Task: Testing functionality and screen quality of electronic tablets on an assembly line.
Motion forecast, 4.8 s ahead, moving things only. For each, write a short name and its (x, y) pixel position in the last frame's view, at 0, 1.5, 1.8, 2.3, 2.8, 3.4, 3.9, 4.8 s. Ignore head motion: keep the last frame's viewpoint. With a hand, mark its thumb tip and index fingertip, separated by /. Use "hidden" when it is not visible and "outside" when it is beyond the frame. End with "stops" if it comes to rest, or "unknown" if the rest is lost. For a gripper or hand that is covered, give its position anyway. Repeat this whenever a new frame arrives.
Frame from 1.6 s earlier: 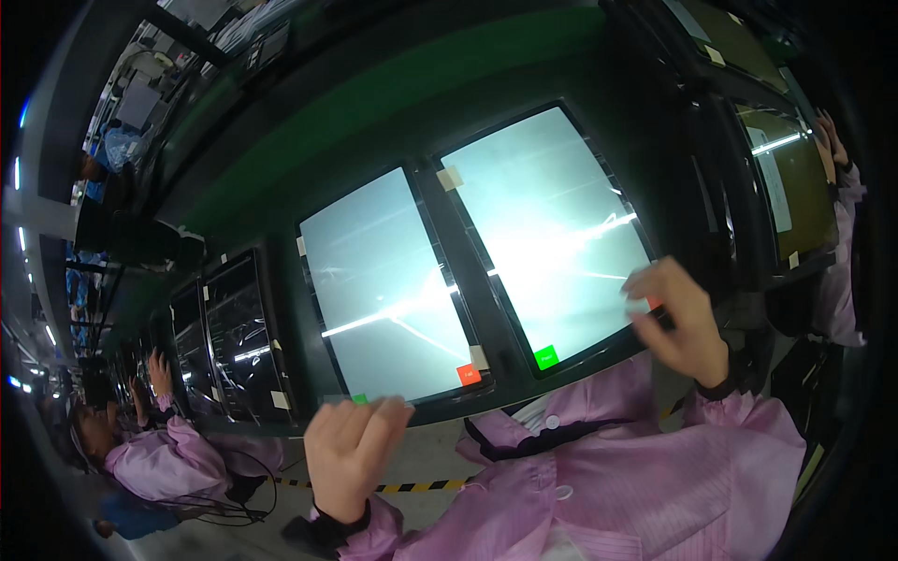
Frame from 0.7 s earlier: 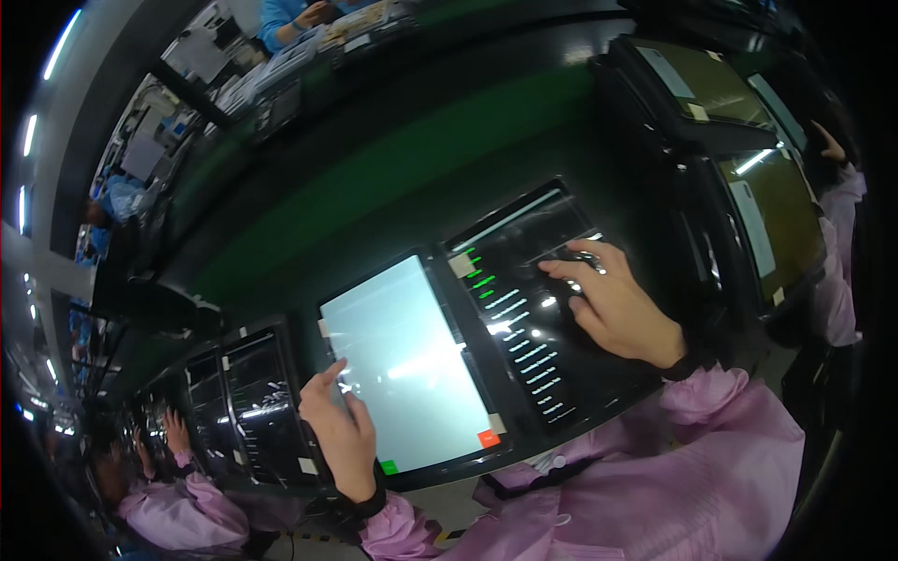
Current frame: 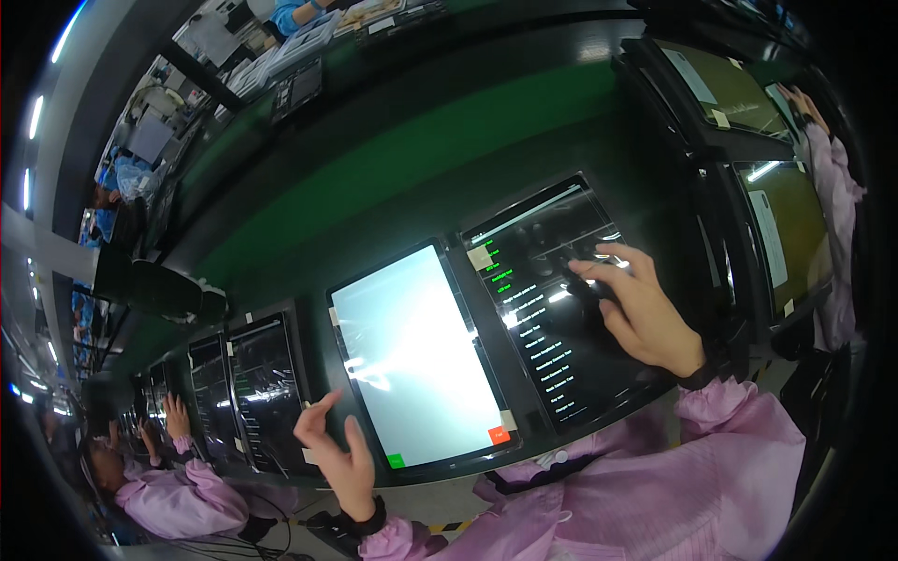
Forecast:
left hand: (357, 423)/(322, 403) (316, 350)/(298, 336) (318, 349)/(302, 333) (313, 349)/(299, 332) (318, 349)/(302, 332) (319, 348)/(305, 330) (315, 348)/(302, 329) (323, 347)/(309, 330)
right hand: (613, 306)/(586, 269) (532, 276)/(516, 250) (623, 339)/(601, 304) (686, 397)/(668, 355) (556, 275)/(529, 239) (655, 364)/(624, 324) (685, 357)/(673, 309) (607, 391)/(587, 360)

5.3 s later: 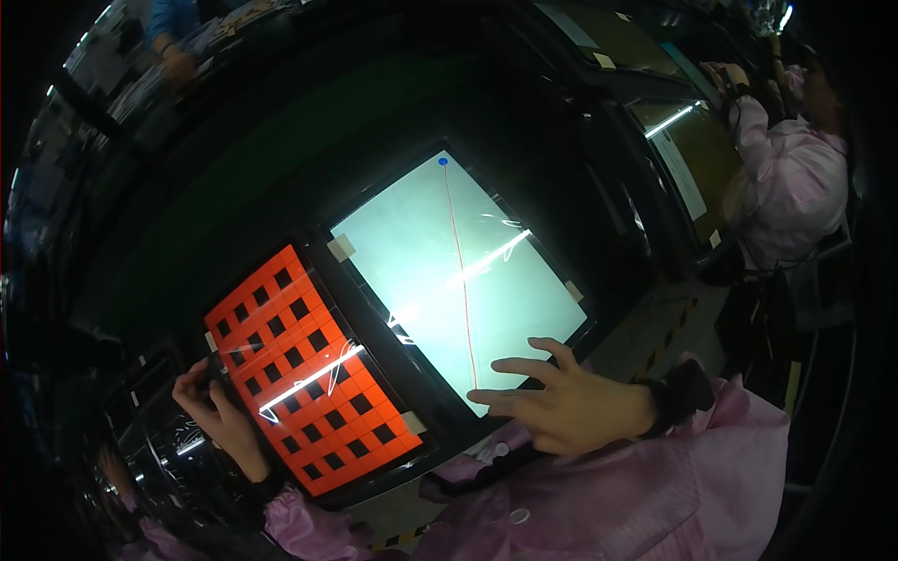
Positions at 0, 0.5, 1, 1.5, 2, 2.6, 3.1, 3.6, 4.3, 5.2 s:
left hand: (212, 385)/(194, 369) (218, 389)/(200, 374) (220, 354)/(199, 321) (228, 355)/(217, 316) (236, 406)/(215, 371) (346, 516)/(312, 495) (388, 470)/(363, 435) (341, 392)/(330, 337) (281, 384)/(256, 342) (300, 447)/(264, 416)
right hand: (531, 429)/(489, 402) (485, 289)/(448, 248) (427, 232)/(400, 199) (451, 196)/(439, 180) (487, 217)/(475, 193) (600, 363)/(580, 324) (507, 407)/(476, 372) (435, 338)/(416, 307) (451, 249)/(437, 228) (517, 301)/(497, 272)

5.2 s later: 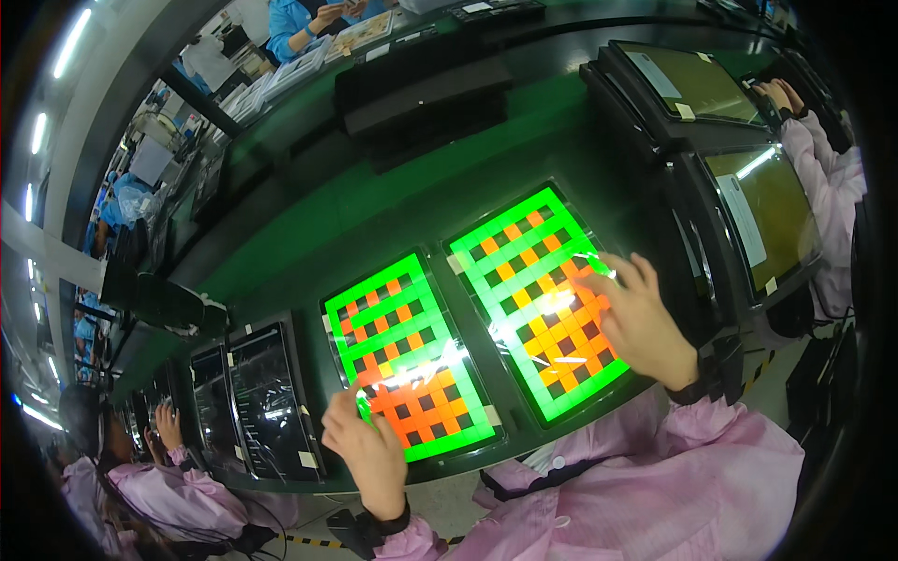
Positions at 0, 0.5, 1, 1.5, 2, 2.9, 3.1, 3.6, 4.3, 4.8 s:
left hand: (382, 421)/(359, 389) (390, 447)/(368, 416) (365, 445)/(350, 419) (400, 476)/(386, 432) (358, 348)/(348, 305) (421, 395)/(413, 346) (442, 483)/(446, 445) (559, 398)/(563, 353) (493, 423)/(484, 384) (428, 429)/(423, 394)
right hand: (595, 323)/(582, 296) (613, 343)/(598, 312) (649, 341)/(620, 318) (590, 288)/(564, 259) (598, 399)/(570, 360) (603, 328)/(580, 288) (564, 255)/(543, 220) (613, 326)/(598, 284) (611, 321)/(600, 282) (612, 350)/(589, 312)

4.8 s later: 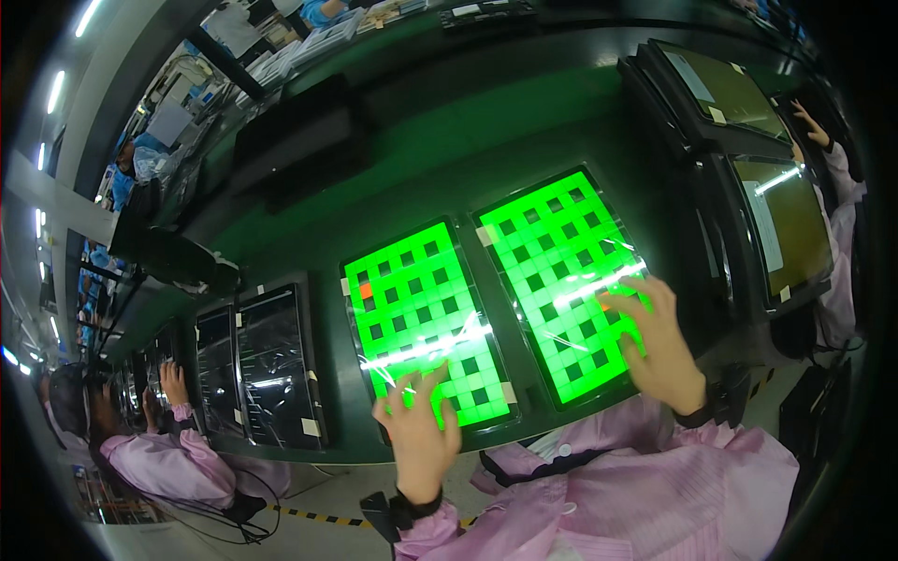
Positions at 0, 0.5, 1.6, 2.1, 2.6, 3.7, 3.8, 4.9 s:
black tray holding two tablets: (494, 309) (494, 309) (503, 323) (333, 367) (407, 350) (397, 350) stops
left hand: (440, 405)/(438, 369) (358, 384)/(335, 352) (347, 412)/(377, 406) (245, 472)/(280, 454) (306, 481)/(338, 459) (341, 420)/(328, 413) (342, 420)/(330, 413) (335, 416)/(326, 409)
right hand: (630, 341)/(612, 300) (632, 338)/(605, 301) (681, 263)/(656, 267) (511, 265)/(507, 268) (625, 256)/(582, 274) (404, 316)/(373, 294) (383, 318)/(357, 300) (523, 461)/(499, 429)

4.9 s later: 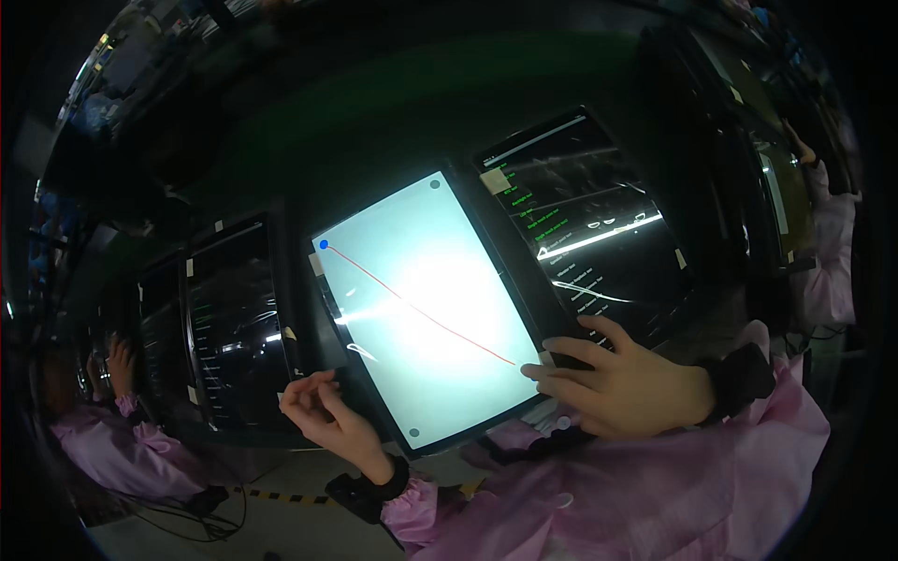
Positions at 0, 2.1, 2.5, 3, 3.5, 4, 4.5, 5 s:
black tray holding two tablets: (514, 264) (514, 264) (500, 282) (257, 323) (150, 335) stops
black tray holding two tablets: (765, 133) (765, 133) (765, 133) (765, 133) (765, 133) (765, 133) (792, 150) (630, 229)
left hand: (319, 386)/(307, 378) (347, 411)/(353, 398) (321, 428)/(350, 406) (145, 404)/(177, 389) (301, 405)/(266, 363) (691, 371)/(700, 352) (713, 305)/(706, 265) (368, 384)/(402, 340)
right hand: (570, 419)/(546, 384) (676, 203)/(676, 202) (675, 197)/(641, 224) (437, 263)/(422, 275) (407, 425)/(376, 363) (801, 282)/(800, 272) (767, 343)/(760, 302) (712, 332)/(695, 265)

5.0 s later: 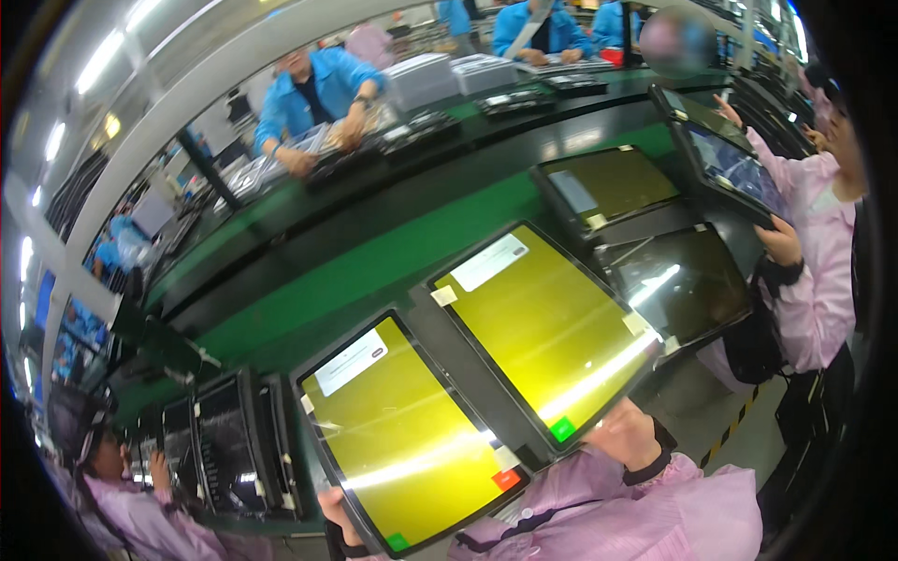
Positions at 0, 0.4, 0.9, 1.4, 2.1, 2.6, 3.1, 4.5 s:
black tray holding two tablets: (466, 379) (441, 401) (428, 390) stops
stack of black trays with tablets: (645, 236) (645, 236) (645, 236) (645, 236) (631, 209) stops
left hand: (335, 485)/(359, 459) (321, 473)/(327, 457) (354, 403)/(354, 373) (396, 405)/(398, 374) (612, 273)/(591, 264) (387, 415)/(396, 384) (354, 399)/(355, 371) (312, 468)/(296, 434)
right hand: (612, 427)/(587, 374) (577, 459)/(555, 463) (534, 331)/(519, 299) (659, 370)/(676, 349) (740, 303)/(725, 289) (678, 355)/(675, 318) (511, 323)/(497, 298) (507, 346)/(485, 324)

